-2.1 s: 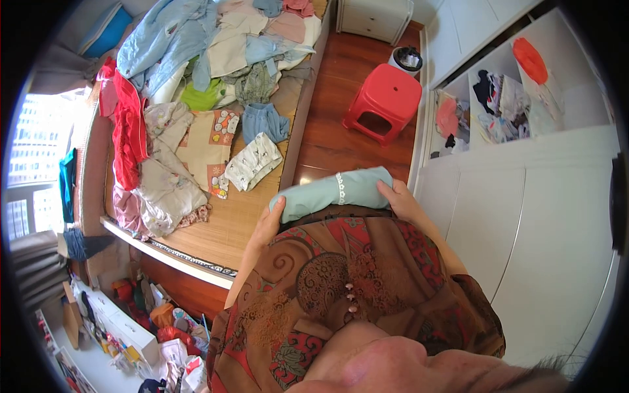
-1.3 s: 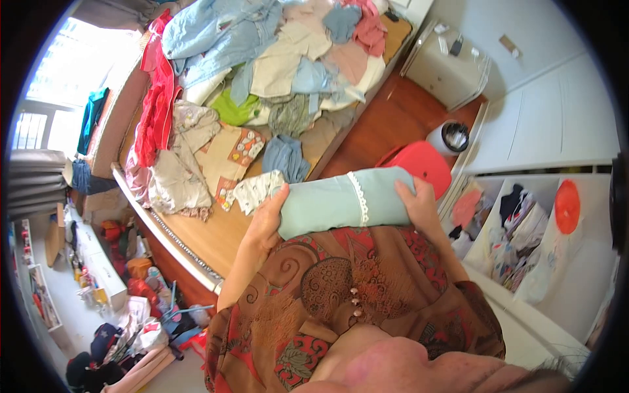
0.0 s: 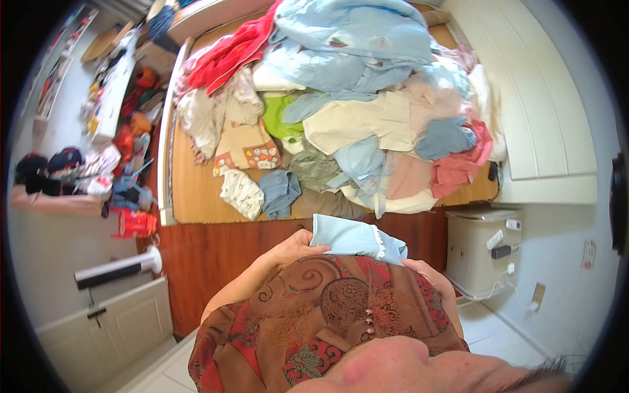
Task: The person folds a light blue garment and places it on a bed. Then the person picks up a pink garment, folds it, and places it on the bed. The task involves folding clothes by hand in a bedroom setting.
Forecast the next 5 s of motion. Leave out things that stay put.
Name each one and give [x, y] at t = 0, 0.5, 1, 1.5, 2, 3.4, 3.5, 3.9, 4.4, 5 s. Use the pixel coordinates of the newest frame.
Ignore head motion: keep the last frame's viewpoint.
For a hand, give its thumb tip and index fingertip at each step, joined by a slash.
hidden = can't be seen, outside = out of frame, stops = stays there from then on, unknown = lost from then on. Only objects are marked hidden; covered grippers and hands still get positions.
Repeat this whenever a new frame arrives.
light blue lace-trimmed garment: [358, 240] [345, 228] [316, 215] [349, 223] [354, 230] [359, 216] [359, 227] [374, 277] [345, 294] [355, 278]
left hand: [331, 248]/[330, 253] [301, 237]/[302, 236] [262, 286]/[266, 278] [266, 290]/[268, 294] [277, 291]/[286, 293] [320, 284]/[328, 287] [323, 290]/[328, 293] [322, 292]/[323, 292] [339, 297]/[351, 287] [339, 279]/[344, 270]
right hand: [405, 273]/[394, 266] [398, 241]/[389, 246] [341, 229]/[337, 227] [327, 225]/[322, 226] [352, 241]/[346, 244] [390, 221]/[386, 215] [388, 241]/[383, 234] [397, 291]/[390, 283] [363, 314]/[361, 307] [354, 308]/[353, 304]

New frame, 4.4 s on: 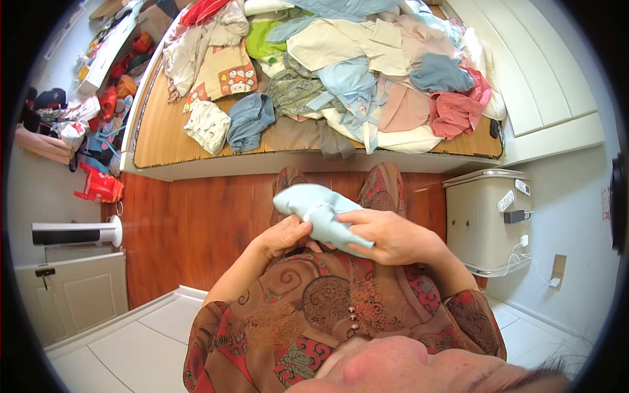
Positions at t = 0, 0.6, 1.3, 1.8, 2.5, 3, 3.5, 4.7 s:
light blue lace-trimmed garment: [319, 216] [329, 198] [304, 187] [317, 189] [335, 193] [324, 199] [261, 133] [245, 108]
left hand: [309, 222]/[330, 220] [311, 202]/[319, 197] [298, 200]/[297, 171] [307, 190]/[304, 168] [320, 200]/[323, 192] [304, 208]/[308, 200] [232, 144]/[233, 134] [319, 185]/[320, 181]
right hand: [352, 246]/[347, 238] [334, 248]/[333, 241] [375, 154]/[335, 164] [356, 191]/[351, 168] [354, 183]/[350, 174] [334, 185]/[331, 180] [275, 124]/[276, 108] [433, 133]/[431, 124]

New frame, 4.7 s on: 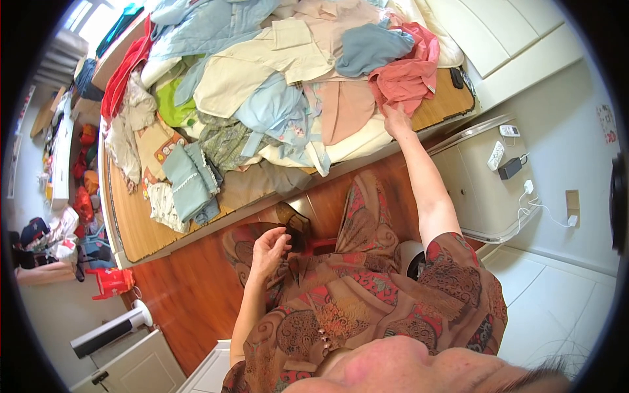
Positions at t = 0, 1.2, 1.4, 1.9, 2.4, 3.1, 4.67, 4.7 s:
pink elastic-waist pants: [407, 79] [437, 133] [439, 176] [285, 290] [250, 348] [277, 342] [264, 281] [263, 280]
left hand: [284, 236]/[284, 229] [314, 230]/[313, 220] [311, 241]/[307, 217] [305, 292]/[267, 219] [293, 338]/[262, 289] [287, 321]/[275, 299] [250, 274]/[244, 271] [245, 272]/[241, 270]
right hand: [389, 117]/[383, 106] [458, 160]/[449, 179] [460, 234]/[450, 251] [301, 306]/[330, 311] [289, 339]/[319, 331] [316, 346]/[326, 340] [278, 239]/[294, 232] [273, 235]/[287, 223]

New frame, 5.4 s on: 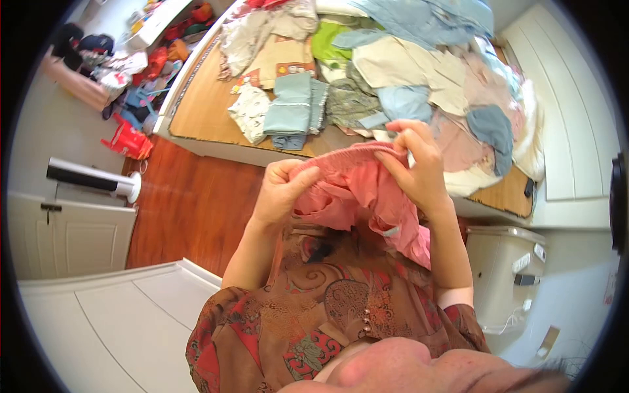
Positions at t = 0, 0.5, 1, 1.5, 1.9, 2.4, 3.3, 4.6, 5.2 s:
pink elastic-waist pants: [356, 191] [348, 197] [338, 202] [344, 198] [330, 194] [359, 197] [379, 200] [366, 203] [358, 200]
left hand: [314, 171]/[317, 176] [323, 184]/[321, 181] [323, 197]/[322, 176] [308, 173]/[310, 181] [281, 157]/[291, 159] [313, 157]/[320, 164] [347, 182]/[333, 140] [354, 175]/[353, 158] [340, 169]/[349, 167]
right hand: [384, 152]/[405, 153] [359, 165]/[377, 167] [338, 178]/[354, 176] [351, 178]/[353, 166] [360, 192]/[364, 179] [391, 186]/[398, 182] [394, 183]/[400, 181] [368, 209]/[375, 204] [369, 200]/[377, 197]

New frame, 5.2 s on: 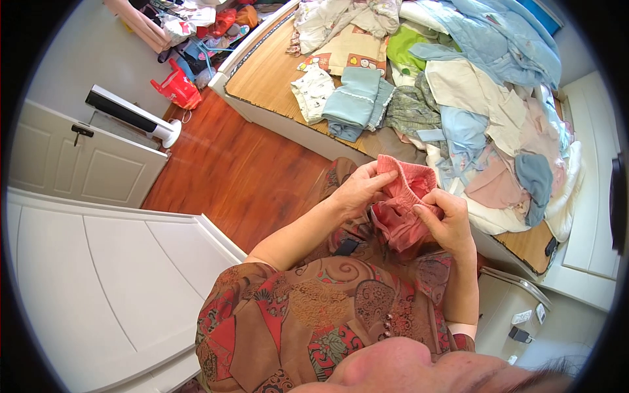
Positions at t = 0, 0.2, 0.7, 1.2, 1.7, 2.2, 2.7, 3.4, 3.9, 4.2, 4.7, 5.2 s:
pink elastic-waist pants: [403, 204] [405, 204] [407, 195] [422, 172] [426, 174] [419, 182] [418, 180] [424, 183] [425, 191] [403, 185] [412, 224] [404, 192]
left hand: [394, 170]/[401, 170] [393, 170]/[400, 170] [389, 162]/[394, 158] [403, 133]/[413, 129] [405, 130]/[416, 128] [409, 143]/[420, 142] [399, 142]/[408, 143] [396, 137]/[405, 136] [411, 165]/[410, 128] [425, 212]/[443, 178] [416, 219]/[415, 202] [408, 168]/[407, 167]
right hand: [415, 208]/[423, 206] [418, 209]/[426, 208] [429, 202]/[441, 197] [465, 180]/[468, 174] [469, 182]/[475, 169] [460, 186]/[466, 165] [458, 184]/[462, 175] [462, 187]/[468, 183] [458, 188]/[464, 184] [436, 197]/[440, 192] [426, 212]/[431, 206] [441, 213]/[446, 197]

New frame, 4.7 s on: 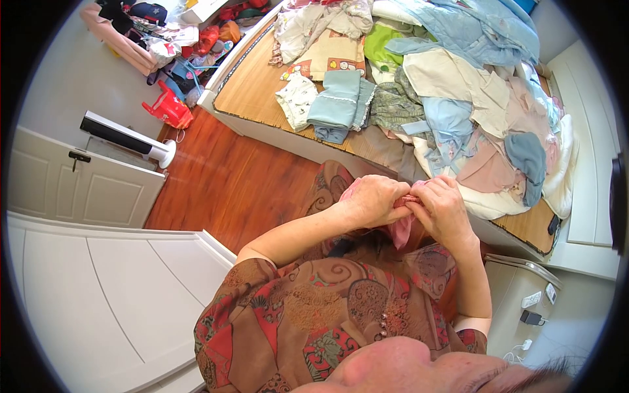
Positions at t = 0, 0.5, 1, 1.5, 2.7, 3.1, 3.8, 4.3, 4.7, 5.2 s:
pink elastic-waist pants: [400, 215] [386, 185] [365, 167] [340, 156] [276, 179] [291, 224] [294, 192] [317, 219] [345, 223] [431, 193]
left hand: [405, 211]/[402, 194] [387, 160]/[387, 160] [339, 116]/[345, 112] [296, 99]/[306, 74] unknown
right hand: [412, 202]/[416, 194] [428, 201]/[431, 185] [427, 204]/[429, 195] [429, 199]/[426, 196] [396, 191]/[388, 191] [369, 192]/[355, 196] [398, 185]/[391, 185] [363, 204]/[359, 204] [375, 256]/[373, 255] [480, 156]/[477, 146]

